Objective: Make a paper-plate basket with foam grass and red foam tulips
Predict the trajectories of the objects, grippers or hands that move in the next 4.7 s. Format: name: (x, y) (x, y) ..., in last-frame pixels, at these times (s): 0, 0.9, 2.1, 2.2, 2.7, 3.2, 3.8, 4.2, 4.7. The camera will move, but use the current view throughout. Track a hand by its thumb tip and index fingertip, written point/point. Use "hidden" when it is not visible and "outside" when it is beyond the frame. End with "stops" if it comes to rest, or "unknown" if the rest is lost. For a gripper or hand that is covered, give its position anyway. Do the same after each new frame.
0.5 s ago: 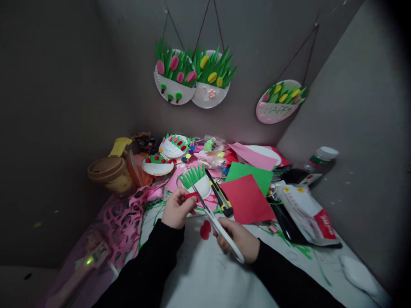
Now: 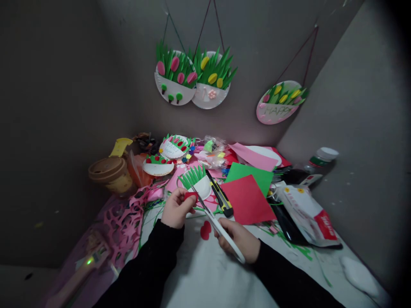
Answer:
left hand: (196, 195)/(190, 198) (196, 195)/(190, 195) (193, 193)/(188, 193) (192, 193)/(187, 193) (192, 192)/(189, 194) stops

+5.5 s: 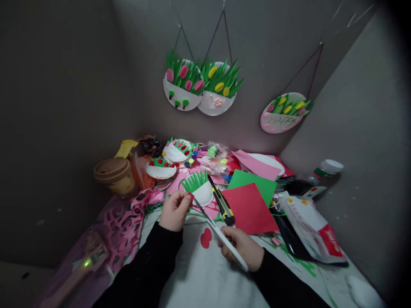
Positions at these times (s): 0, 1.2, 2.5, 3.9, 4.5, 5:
left hand: (192, 196)/(189, 202) (194, 196)/(193, 203) (199, 200)/(196, 208) (196, 196)/(194, 205) (195, 198)/(192, 207) (196, 200)/(194, 209)

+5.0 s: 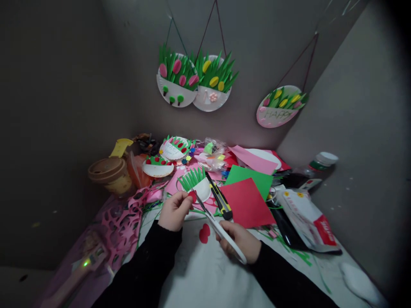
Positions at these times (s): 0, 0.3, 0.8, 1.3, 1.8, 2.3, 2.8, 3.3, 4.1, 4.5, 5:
white-handled scissors: (218, 226) (217, 225) (218, 226) (217, 226) (217, 227) (221, 217) (225, 209) (231, 202) (232, 202) (234, 202) (230, 201)
small red foam petal: (192, 196) (191, 196) (190, 194) (189, 196) (187, 195) (190, 201) (212, 223) (212, 216) (199, 228) stops
left hand: (193, 196)/(191, 206) (191, 195)/(189, 203) (188, 193)/(188, 200) (188, 193)/(188, 200) (186, 190)/(185, 197) (192, 199)/(194, 190) (208, 219)/(209, 196) (211, 215)/(209, 219) (195, 225)/(196, 228) (185, 212)/(181, 215) (172, 227)/(167, 212)

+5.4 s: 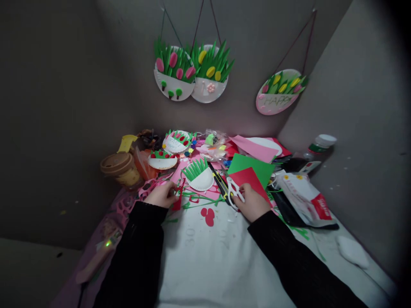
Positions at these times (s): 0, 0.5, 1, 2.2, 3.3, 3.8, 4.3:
white-handled scissors: (232, 188) (236, 181) (235, 186) hidden (215, 211) stops
red foam strip with cut-out edges: (178, 197) (184, 183) (213, 196) (192, 185) stops
left hand: (178, 198)/(178, 192) (185, 184)/(178, 181) (215, 196)/(205, 195) (189, 180)/(186, 184) (195, 185)/(192, 188) stops
right hand: (234, 195)/(240, 191) (238, 187)/(240, 187) (219, 201)/(227, 196) unknown

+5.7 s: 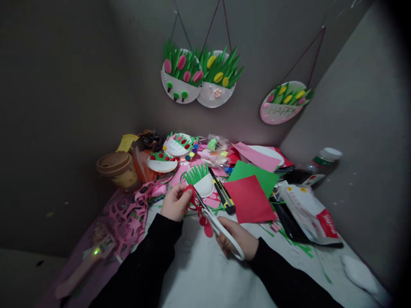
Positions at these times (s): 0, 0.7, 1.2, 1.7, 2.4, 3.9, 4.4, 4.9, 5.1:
red foam strip with cut-out edges: (191, 193) (191, 194) (190, 193) (191, 194) (189, 192) (188, 182) (182, 187) stops
right hand: (212, 242)/(217, 234) (213, 243)/(218, 234) (215, 242)/(219, 233) (216, 243)/(218, 233) (215, 244)/(219, 233) (218, 236)/(221, 228) (221, 244)/(220, 233) stops

